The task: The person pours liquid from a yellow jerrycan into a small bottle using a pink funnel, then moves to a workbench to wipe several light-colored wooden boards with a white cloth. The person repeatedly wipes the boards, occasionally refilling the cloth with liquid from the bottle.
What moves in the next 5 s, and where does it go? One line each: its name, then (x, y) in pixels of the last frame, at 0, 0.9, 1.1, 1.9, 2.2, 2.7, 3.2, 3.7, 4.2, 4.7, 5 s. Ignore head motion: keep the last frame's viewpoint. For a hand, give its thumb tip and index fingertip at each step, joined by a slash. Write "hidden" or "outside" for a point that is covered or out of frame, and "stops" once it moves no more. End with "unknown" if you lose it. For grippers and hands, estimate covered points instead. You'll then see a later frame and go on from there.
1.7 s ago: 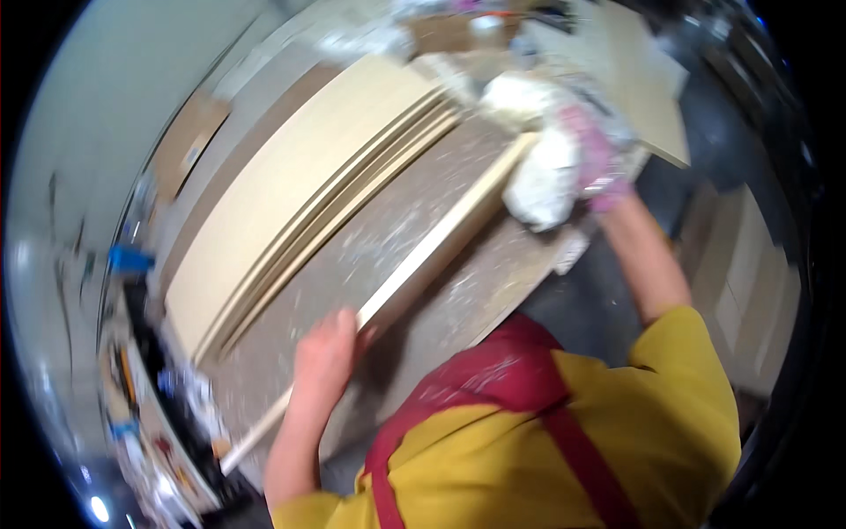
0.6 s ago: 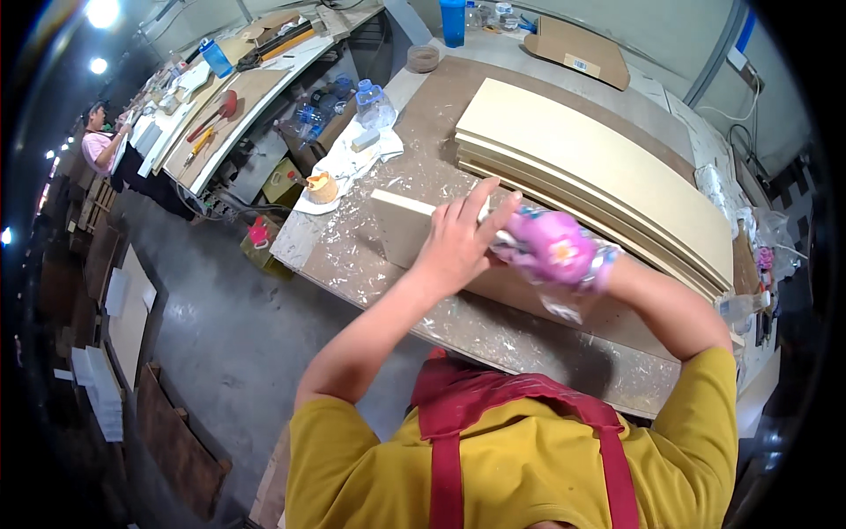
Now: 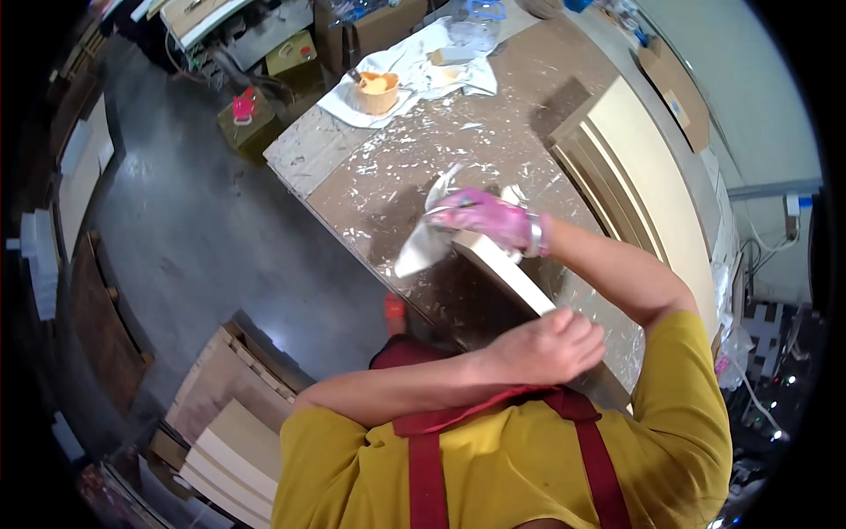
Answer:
white cloth: (436, 227) (436, 227) (437, 248) (713, 345) (671, 404) (659, 395) (641, 408) (651, 401) (596, 318) (685, 255) (698, 352)
light wooden board with drilled holes: (522, 304) (561, 324) (558, 325) (566, 292) (561, 292) (552, 310) (543, 321) (552, 327) (547, 320) stops
left hand: (581, 345)/(572, 344) (597, 363)/(590, 351) (593, 352)/(585, 347) (611, 283)/(605, 257) (597, 229)/(574, 213) (575, 231)/(558, 219) (564, 245)/(574, 239) (560, 241)/(569, 237) (593, 217)/(599, 203) (651, 204)/(659, 182) (648, 207)/(657, 184)
right hand: (445, 216)/(431, 218) (454, 225)/(445, 220) (469, 235)/(443, 241) (738, 368)/(744, 345) (698, 427)/(701, 407) (665, 392)/(668, 377) (627, 379)/(637, 375) (644, 368)/(655, 365) (583, 330)/(583, 313) (671, 259)/(677, 250) (700, 313)/(708, 314)

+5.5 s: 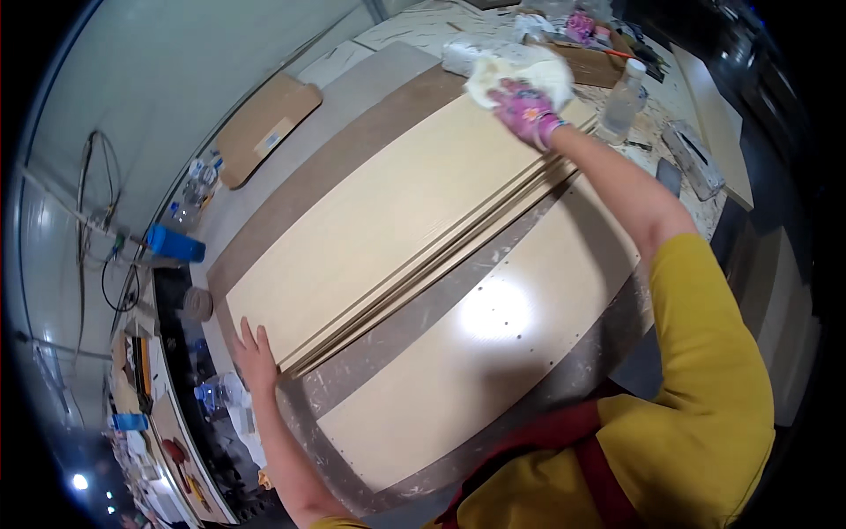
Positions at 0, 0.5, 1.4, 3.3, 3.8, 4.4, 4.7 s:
white cloth: (518, 77) (307, 233) (307, 250) (310, 197) (479, 187) (634, 244) (639, 238)
light wooden board: (390, 218) (390, 218) (390, 218) (390, 218) (405, 183) (400, 174) (413, 167)
left hand: (266, 327)/(246, 315) (247, 349)/(254, 340) (245, 347)/(249, 339) (358, 316)/(329, 290) (349, 189)/(334, 189) (330, 158)/(309, 175) (318, 177)/(291, 201)
right hand: (467, 124)/(464, 108) (328, 272)/(308, 253) (337, 276)/(317, 265) (297, 236)/(295, 232) (493, 228)/(485, 216) (647, 268)/(637, 250) (659, 243)/(654, 230)

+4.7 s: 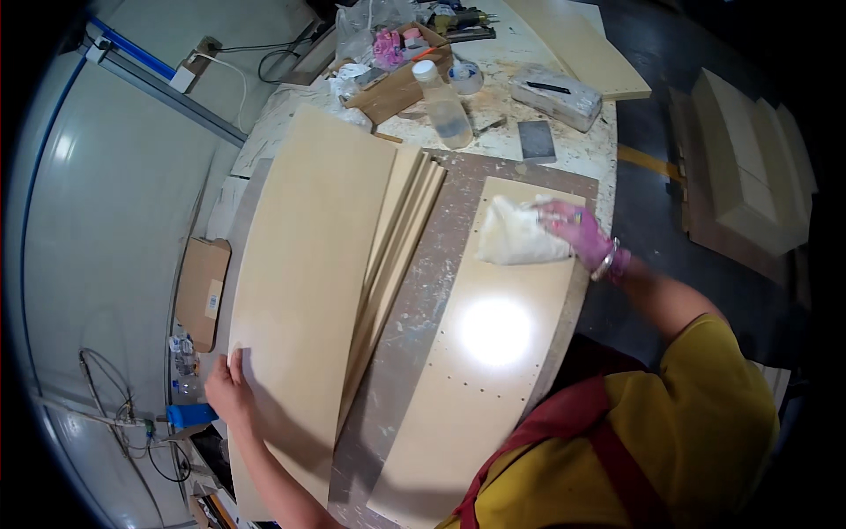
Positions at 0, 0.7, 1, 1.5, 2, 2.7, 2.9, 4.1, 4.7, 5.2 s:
white cloth: (522, 231) (592, 158) (551, 198) (502, 177) (507, 184) (578, 207) (564, 201) (553, 199) stops
light wooden board: (301, 291) (443, 343) (455, 341) (486, 358) stops
left hand: (233, 351)/(229, 372) (375, 414)/(369, 433) (394, 395)/(385, 397) (452, 356)/(413, 338) (448, 357)/(409, 341) (442, 356)/(408, 344) (439, 358)/(415, 347) (460, 207)/(465, 213) (415, 274)/(415, 270) (421, 369)/(413, 368)
right hand: (545, 223)/(537, 210) (608, 135)/(597, 122) (551, 193)/(546, 179) (474, 209)/(479, 202) (472, 201)/(469, 193) (547, 194)/(541, 180) (544, 214)/(537, 199) (557, 231)/(541, 212) (553, 224)/(540, 208) (532, 217)/(529, 201)

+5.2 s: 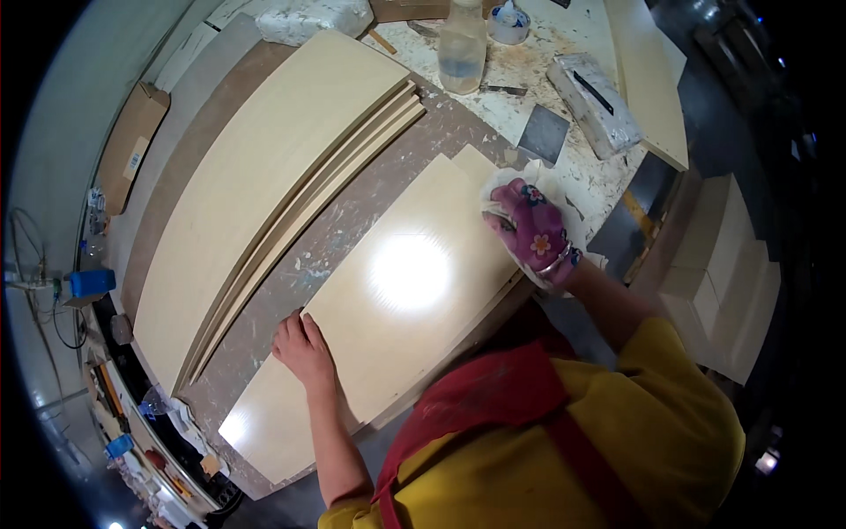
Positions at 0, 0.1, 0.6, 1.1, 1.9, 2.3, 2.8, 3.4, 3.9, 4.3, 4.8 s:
white cloth: (529, 212) (527, 210) (533, 156) (548, 156) (544, 157) (529, 206) (532, 213) (533, 212) (534, 209) (531, 229) (531, 229)
small gray sponge block: hidden hidden (179, 426) (179, 426) (169, 444) (225, 332) (402, 136) (415, 148) (380, 183) (387, 299) (261, 404)
left hand: (306, 319)/(300, 311) (311, 320)/(301, 312) (292, 364)/(275, 353) (172, 437)/(172, 437) (166, 449)/(164, 438) (220, 341)/(212, 324) (411, 140)/(396, 129) (422, 151)/(405, 137) (369, 186)/(380, 176) (384, 328)/(400, 309) (215, 514)/(212, 508)
right hand: (493, 217)/(499, 197) (491, 211)/(500, 191) (525, 164)/(527, 146) (535, 165)/(544, 144) (536, 168)/(547, 145) (496, 200)/(506, 180) (489, 221)/(496, 197) (491, 227)/(494, 200) (529, 229)/(530, 182) (403, 333)/(376, 297) (253, 428)/(255, 411)

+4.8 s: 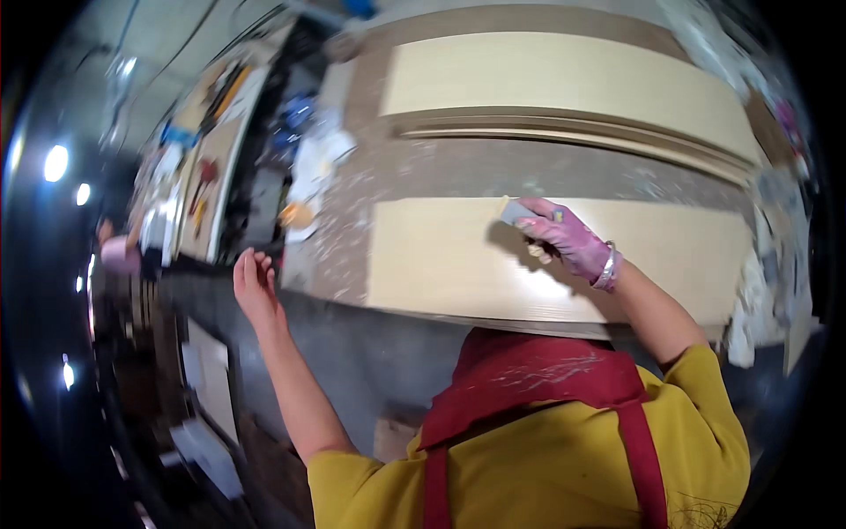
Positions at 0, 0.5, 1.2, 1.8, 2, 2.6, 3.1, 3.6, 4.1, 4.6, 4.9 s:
small gray sponge block: (520, 214) (376, 236) (319, 191) (283, 205) (280, 209) (297, 200) (296, 194) (294, 193) (286, 184) (572, 154) (772, 216)
small putty spatula: (287, 214) (287, 214) (280, 217) (270, 217) (268, 215) (263, 219) (268, 221) (266, 214) (275, 223) hidden hidden
left hand: (250, 256)/(254, 248) (274, 224)/(278, 231) (271, 215)/(271, 216) (258, 213)/(260, 214) (261, 211)/(262, 213) (259, 211)/(256, 213) (265, 214)/(263, 216) (268, 213)/(265, 214) (270, 217)/(268, 216) (435, 195)/(433, 181) (658, 227)/(664, 196)
right hand: (520, 220)/(507, 213) (376, 230)/(381, 231) (325, 199)/(331, 189) (293, 207)/(291, 193) (289, 208)/(288, 193) (300, 195)/(300, 190) (300, 187)/(297, 186) (301, 186)/(300, 185) (298, 174)/(293, 177) (585, 167)/(576, 138) (781, 219)/(781, 200)

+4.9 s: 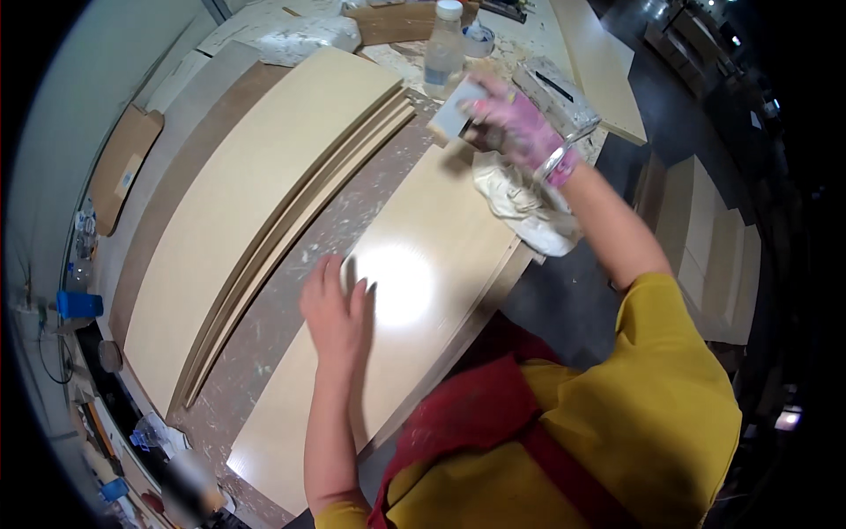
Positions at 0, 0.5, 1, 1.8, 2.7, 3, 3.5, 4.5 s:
small gray sponge block: (456, 111) (462, 110) (454, 115) (455, 121) (425, 123) (428, 115) (453, 102) (523, 91)
left hand: (359, 286)/(334, 259) (416, 227)/(387, 197) (416, 229)/(387, 198) (418, 229)/(389, 198) (419, 228)/(390, 198) (421, 225)/(392, 196) (424, 221)/(394, 193) (489, 214)/(462, 170)
right hand: (463, 107)/(450, 82) (467, 112)/(451, 91) (459, 117)/(443, 97) (459, 121)/(445, 100) (429, 129)/(407, 114) (435, 114)/(414, 95) (459, 91)/(448, 81) (543, 86)/(531, 75)

